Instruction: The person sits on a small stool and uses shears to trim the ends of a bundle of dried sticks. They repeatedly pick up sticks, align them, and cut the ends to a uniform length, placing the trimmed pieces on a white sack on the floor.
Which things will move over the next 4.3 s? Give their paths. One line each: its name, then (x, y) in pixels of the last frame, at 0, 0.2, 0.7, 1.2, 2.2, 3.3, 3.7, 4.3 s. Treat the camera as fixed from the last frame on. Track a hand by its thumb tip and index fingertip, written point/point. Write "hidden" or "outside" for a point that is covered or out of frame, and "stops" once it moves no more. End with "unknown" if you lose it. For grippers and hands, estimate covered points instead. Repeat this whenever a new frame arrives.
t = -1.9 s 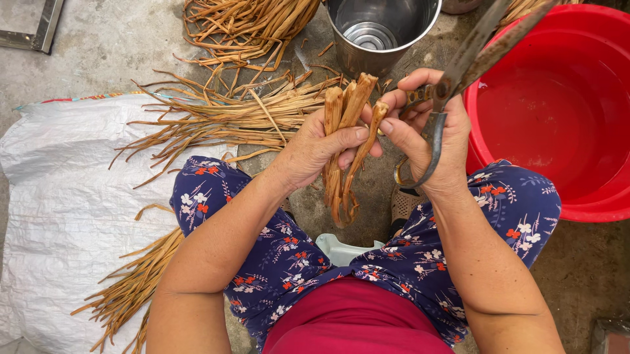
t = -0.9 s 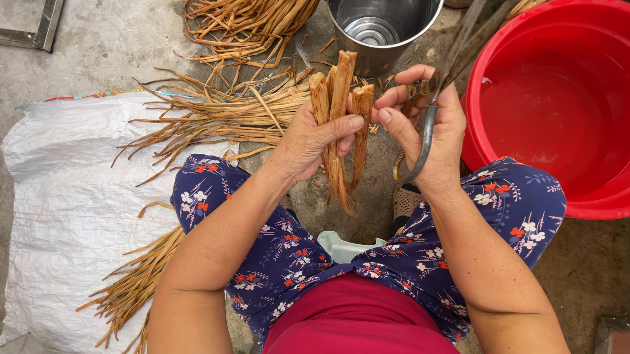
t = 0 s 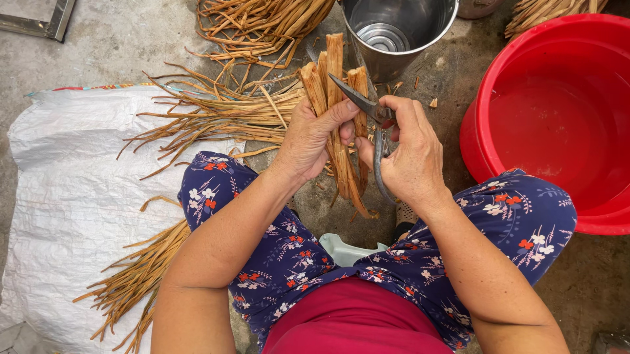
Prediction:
large metal shears: (381, 116) (380, 116) (395, 106) (419, 104) (424, 90) (373, 116) stops
bundle of dried stalks: (338, 123) (338, 122) (342, 123) (355, 120) (357, 141) (335, 122) (338, 124) (339, 114)
left hand: (352, 105)/(352, 100) (351, 101)/(350, 93) (355, 103)/(357, 93) (377, 125)/(373, 92) (376, 135)/(379, 127) (347, 104)/(349, 97) (351, 103)/(353, 95) (344, 105)/(365, 87)
right hand: (360, 144)/(383, 103) (355, 139)/(384, 107) (364, 131)/(384, 108) (386, 129)/(423, 83) (390, 125)/(417, 75) (355, 146)/(376, 105) (356, 143)/(375, 108) (348, 145)/(367, 110)

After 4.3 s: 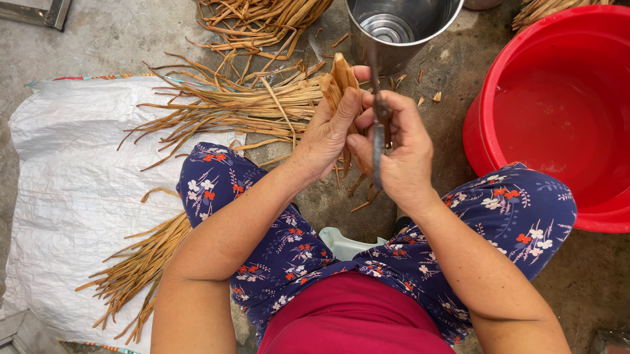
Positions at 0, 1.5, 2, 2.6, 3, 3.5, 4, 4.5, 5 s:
large metal shears: (379, 108) (397, 89) (373, 107) (384, 104) (407, 112) (429, 84) (431, 78) (411, 89) (375, 103)
bundle of dried stalks: (342, 103) (334, 114) (333, 116) (335, 116) (345, 116) (364, 120) (362, 124) (348, 116) (339, 109)
left hand: (347, 93)/(370, 74) (353, 96)/(350, 77) (352, 99)/(345, 92) (356, 99)/(351, 90) (370, 103)/(362, 86) (384, 131)/(377, 90) (371, 119)/(370, 102) (360, 107)/(361, 92) (345, 90)/(344, 79)
right hand: (351, 136)/(372, 98) (362, 130)/(392, 80) (347, 155)/(371, 96) (361, 139)/(378, 102) (366, 132)/(389, 103) (384, 114)/(404, 79) (389, 110)/(405, 77) (371, 121)/(404, 73) (344, 149)/(380, 92)

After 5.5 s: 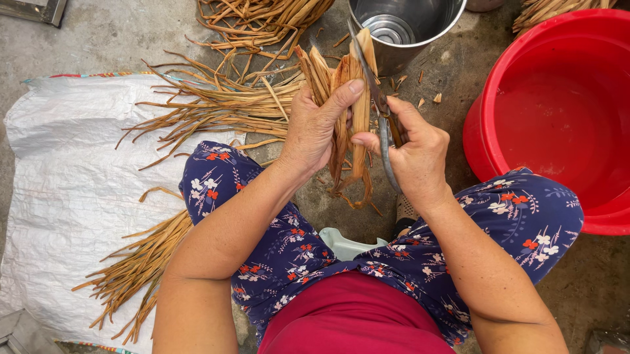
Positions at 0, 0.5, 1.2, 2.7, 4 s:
large metal shears: (381, 106) (424, 105) (363, 112) (368, 133) (352, 122)
bundle of dried stalks: (345, 108) (349, 113) (337, 96) (251, 64) (267, 68)
left hand: (355, 88)/(355, 75) (362, 89)/(364, 76) (334, 63)/(341, 53) (206, 38)/(237, 24) (233, 41)/(256, 16)
right hand: (353, 138)/(378, 98) (381, 120)/(403, 93) (334, 127)/(353, 89) (360, 166)/(360, 134) (352, 142)/(339, 146)

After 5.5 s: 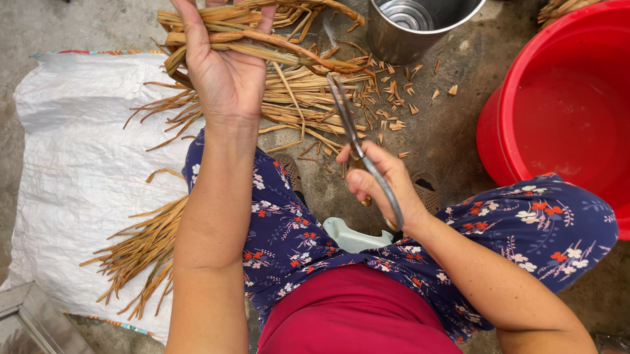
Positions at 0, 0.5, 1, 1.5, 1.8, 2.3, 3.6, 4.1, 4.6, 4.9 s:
large metal shears: (356, 149) (358, 134) (358, 139) (370, 126) (343, 140) (404, 98) (379, 166) (506, 117) (502, 130) (492, 112)
bundle of dried stalks: (241, 34) (265, 40) (233, 35) (241, 40) (248, 44) (259, 47) (274, 76) (202, 172) (165, 222) (177, 221)
left hand: (178, 9)/outside (210, 11)/outside (175, 11)/outside (186, 13)/outside (193, 15)/outside (216, 14)/(247, 6) outside unknown
right hand: (352, 168)/(345, 157) (350, 149)/(342, 148) (358, 153)/(342, 152) (367, 138)/(349, 149) (350, 148)/(328, 159) (390, 98)/(387, 100) (377, 178)/(374, 157) (469, 96)/(470, 79) (481, 92)/(472, 90) (455, 102)/(459, 88)

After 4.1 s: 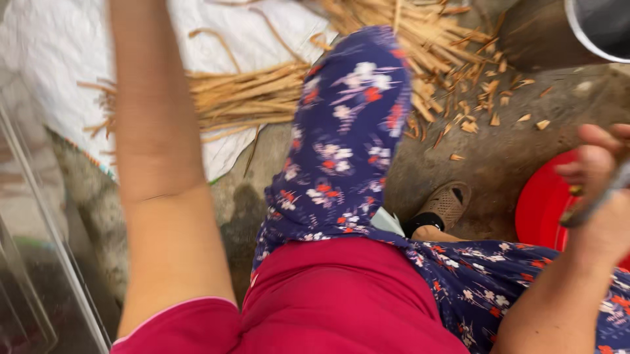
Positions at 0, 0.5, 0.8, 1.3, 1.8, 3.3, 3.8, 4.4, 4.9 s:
large metal shears: (605, 192) (590, 200) (618, 184) outside outside outside outside outside outside
bundle of dried stalks: (279, 70) (199, 96) (211, 102) hidden hidden hidden hidden hidden hidden
bundle of long dried stalks: hidden hidden hidden hidden hidden hidden hidden (389, 20) outside
right hand: (587, 151)/(600, 135) (602, 155)/(590, 146) (587, 154)/(600, 141) (593, 127)/(616, 109) (628, 133)/outside outside outside outside outside

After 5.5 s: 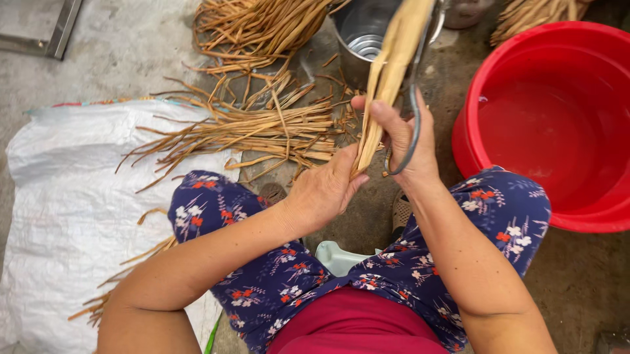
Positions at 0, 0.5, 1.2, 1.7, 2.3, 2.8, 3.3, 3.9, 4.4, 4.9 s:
large metal shears: (411, 88) (360, 120) (426, 95) (445, 86) (374, 116) (371, 114) (379, 114) (416, 109) (428, 87) (417, 102)
bundle of long dried stalks: (389, 84) (341, 95) (355, 110) (353, 114) (325, 100) (329, 99) (335, 110) (351, 126) (348, 128) (328, 118)
left hand: (365, 180)/(355, 144) (351, 94)/(365, 73) (368, 122)/(369, 98) (370, 133)/(368, 119) (341, 107)/(344, 97) (346, 106)/(349, 99) (349, 114)/(353, 107) (358, 135)/(375, 125) (353, 128)/(372, 109) (354, 126)/(357, 118)
right hand: (376, 105)/(380, 86) (335, 148)/(349, 111) (383, 115)/(409, 85) (391, 112)/(417, 84) (344, 149)/(375, 105) (341, 144)/(365, 111) (353, 140)/(369, 121) (373, 126)/(398, 102) (382, 119)/(400, 89) (369, 125)/(396, 96)

